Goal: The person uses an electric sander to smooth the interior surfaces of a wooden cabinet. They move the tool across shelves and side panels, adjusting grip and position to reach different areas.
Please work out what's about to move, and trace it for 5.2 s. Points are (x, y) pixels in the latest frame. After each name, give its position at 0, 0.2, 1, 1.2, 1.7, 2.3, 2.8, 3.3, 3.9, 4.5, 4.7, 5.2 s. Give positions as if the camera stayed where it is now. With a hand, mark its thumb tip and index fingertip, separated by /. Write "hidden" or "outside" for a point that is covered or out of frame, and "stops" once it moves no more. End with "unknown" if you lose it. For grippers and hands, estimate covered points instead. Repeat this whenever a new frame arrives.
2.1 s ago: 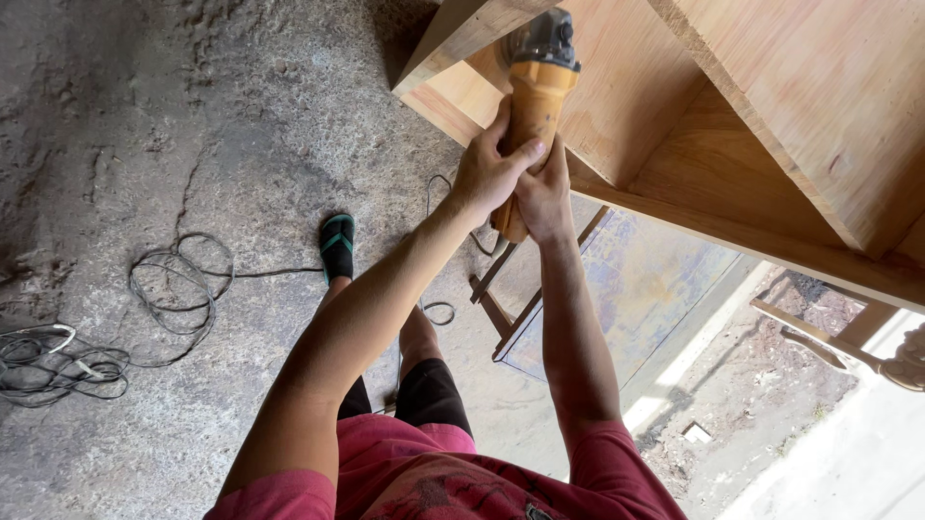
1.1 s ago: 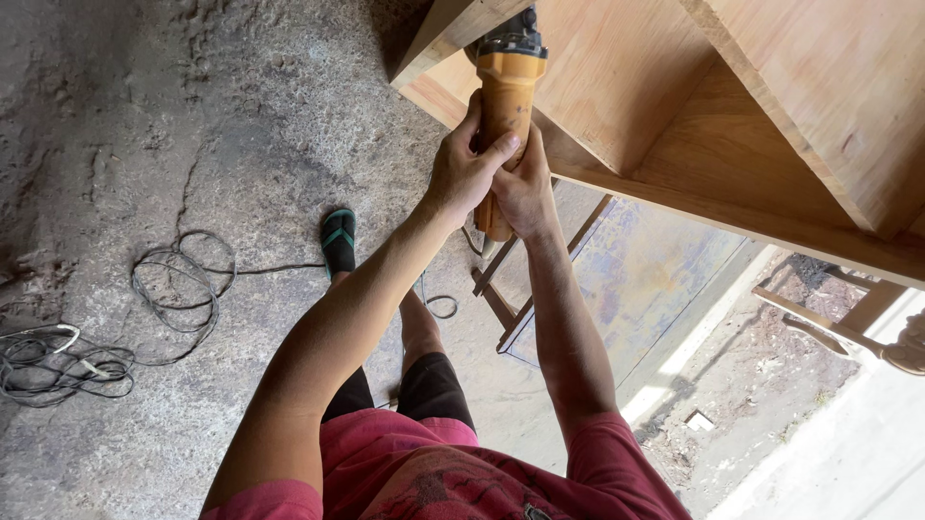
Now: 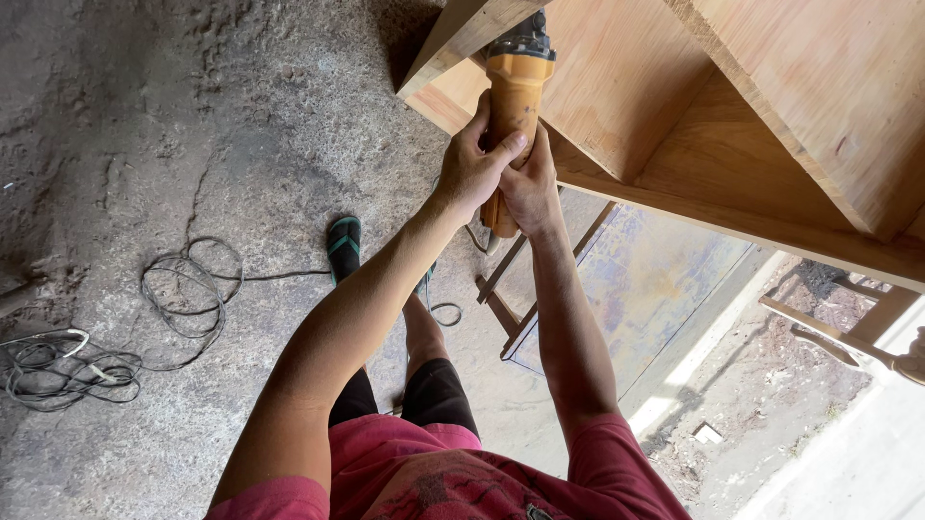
yellow electric sander: (513, 116) (507, 122) (503, 119) (500, 122) (502, 122) (505, 143) (547, 183) (550, 101) (522, 132) (529, 83) (554, 41) (512, 129)
left hand: (523, 137)/(502, 93) (517, 144)/(495, 98) (514, 140)/(487, 95) (511, 142)/(482, 96) (512, 143)/(489, 98) (516, 166)/(502, 126) (548, 204)/(532, 155) (556, 121)/(536, 78) (529, 153)/(504, 105) (541, 105)/(506, 59) (570, 55)/(549, 30) (528, 145)/(490, 98)
right hand: (487, 151)/(510, 118) (482, 158)/(507, 122) (478, 158)/(501, 120) (475, 160)/(501, 122) (479, 159)/(503, 125) (479, 180)/(506, 145) (513, 211)/(546, 184) (525, 133)/(545, 107) (497, 166)/(522, 133) (509, 125)/(526, 92) (535, 72)/(547, 52) (496, 159)/(516, 122)

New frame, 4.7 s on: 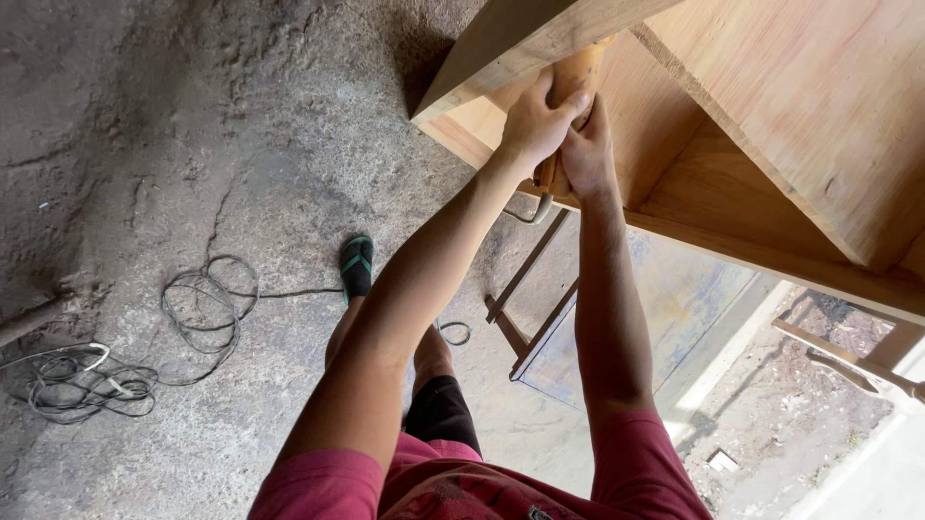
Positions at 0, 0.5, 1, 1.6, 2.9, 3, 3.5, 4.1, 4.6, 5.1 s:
yellow electric sander: (569, 84) (529, 165) (601, 91) (585, 153) (568, 246) (566, 247) (517, 229) (548, 187) (543, 212) (584, 176)
left hand: (584, 97)/(564, 73) (545, 180)/(508, 135) (614, 105)/(593, 64) (595, 174)/(580, 141) (564, 264)/(562, 235) (561, 264)/(558, 232) (519, 254)/(514, 212) (547, 204)/(545, 158) (548, 227)/(545, 181) (587, 191)/(577, 154)
right hand: (551, 112)/(563, 94) (514, 193)/(533, 158) (584, 118)/(595, 97) (561, 185)/(581, 158) (536, 263)/(571, 245) (535, 264)/(570, 246) (490, 258)/(534, 235) (527, 200)/(565, 196) (523, 215)/(554, 218) (567, 183)/(592, 189)

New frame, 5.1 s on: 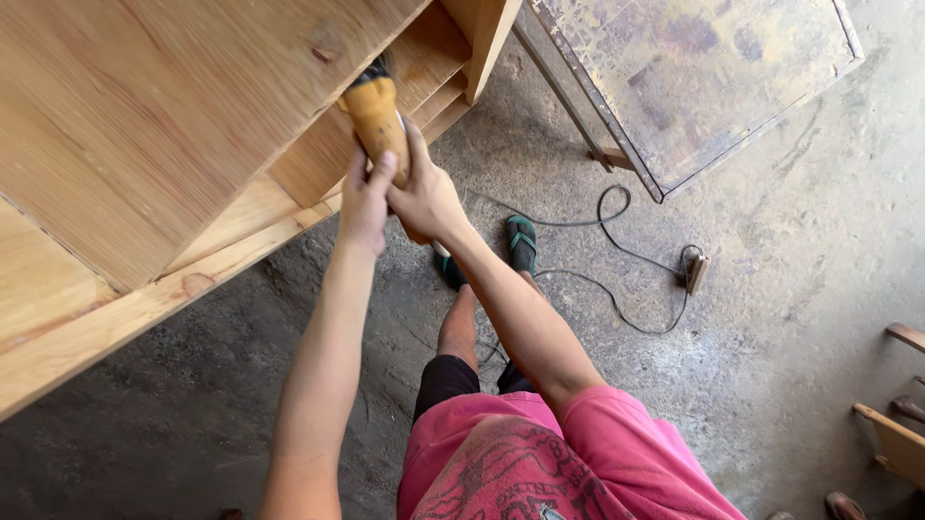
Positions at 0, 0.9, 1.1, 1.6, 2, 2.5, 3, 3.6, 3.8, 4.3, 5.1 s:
yellow electric sander: (384, 137) (415, 148) (428, 142) (432, 135) (442, 128) (460, 128) (462, 137) (457, 139) (464, 133) (446, 144) (415, 65)
left hand: (391, 153)/(372, 125) (428, 167)/(406, 133) (432, 169)/(408, 136) (438, 156)/(412, 122) (450, 149)/(421, 117) (466, 147)/(437, 115) (469, 154)/(440, 122) (466, 155)/(437, 122) (472, 154)/(446, 120) (457, 164)/(434, 132) (415, 60)/(400, 49)
right hand: (383, 174)/(408, 112) (415, 187)/(447, 129) (423, 186)/(456, 127) (427, 176)/(458, 119) (437, 168)/(468, 112) (452, 167)/(486, 114) (454, 176)/(487, 123) (451, 178)/(484, 119) (457, 173)/(490, 122) (444, 186)/(471, 127) (408, 86)/(444, 33)

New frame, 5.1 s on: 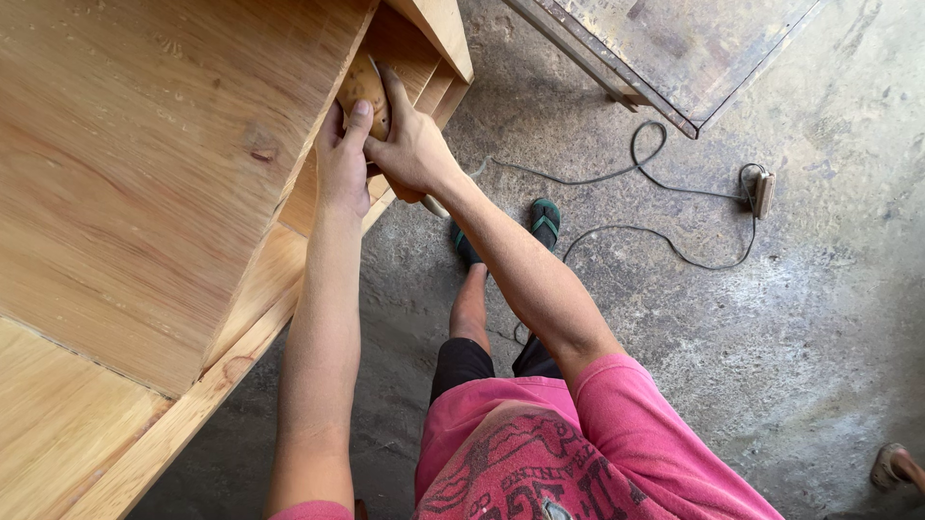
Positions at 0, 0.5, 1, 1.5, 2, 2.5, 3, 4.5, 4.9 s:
yellow electric sander: (366, 104) (389, 122) (391, 145) (391, 132) (424, 149) (416, 151) (381, 155) (380, 216) (308, 190)
left hand: (361, 104)/(349, 85) (397, 137)/(373, 103) (404, 168)/(383, 135) (398, 152)/(373, 116) (435, 171)/(403, 135) (428, 176)/(397, 138) (391, 177)/(361, 142) (391, 230)/(355, 197) (310, 201)/(296, 178)
right hand: (362, 131)/(389, 59) (393, 166)/(420, 89) (395, 192)/(421, 116) (393, 179)/(420, 101) (426, 196)/(452, 123) (422, 197)/(444, 125) (388, 199)/(408, 125) (395, 257)/(388, 182) (331, 228)/(318, 148)

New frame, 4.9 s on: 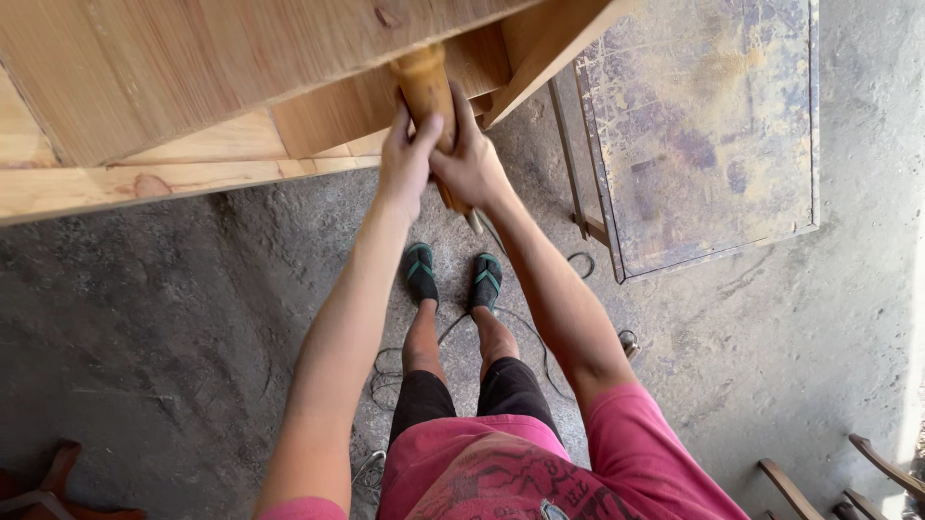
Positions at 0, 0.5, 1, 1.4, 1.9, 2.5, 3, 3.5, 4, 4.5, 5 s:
yellow electric sander: (429, 107) (424, 123) (422, 187) (417, 109) (399, 102) (446, 196) (435, 208) (492, 190) (425, 154) (505, 203) (518, 299)
left hand: (434, 115)/(412, 92) (431, 134)/(407, 106) (434, 202)/(400, 171) (406, 99)/(394, 87) (400, 109)/(376, 90) (460, 224)/(424, 186) (456, 232)/(419, 195) (504, 217)/(468, 174) (441, 180)/(402, 146) (519, 235)/(478, 191) (537, 327)/(516, 290)
right hand: (430, 149)/(462, 83) (423, 164)/(454, 96) (426, 227)/(448, 161) (399, 122)/(417, 80) (394, 131)/(411, 72) (451, 241)/(470, 174) (440, 249)/(459, 181) (482, 233)/(510, 168) (432, 201)/(449, 129) (487, 252)/(516, 188) (511, 338)/(526, 288)

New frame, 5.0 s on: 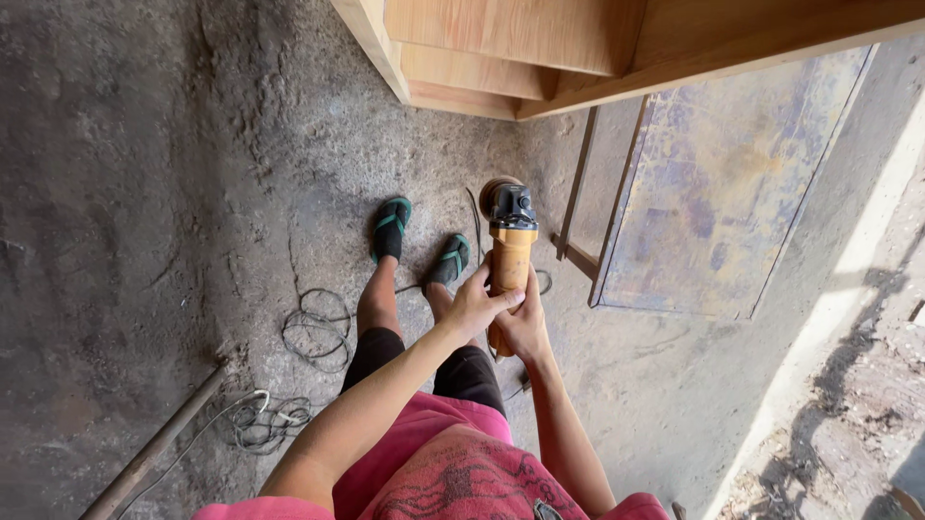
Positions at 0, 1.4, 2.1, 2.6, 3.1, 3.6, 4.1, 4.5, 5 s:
yellow electric sander: (510, 263) (509, 150) (506, 108) (450, 91) (447, 94) (445, 93) (449, 91) (472, 101) (508, 112)
left hand: (522, 293)/(506, 256) (521, 178)/(487, 140) (514, 130)/(481, 100) (464, 106)/(428, 83) (458, 110)/(423, 88) (456, 108)/(423, 85) (460, 109)/(427, 84) (481, 119)/(450, 91) (513, 129)/(488, 94)
right hand: (492, 296)/(520, 256) (494, 180)/(513, 159) (488, 138)/(506, 114) (440, 118)/(453, 89) (439, 121)/(453, 94) (438, 120)/(453, 92) (440, 121)/(460, 91) (458, 126)/(480, 100) (488, 132)/(511, 114)

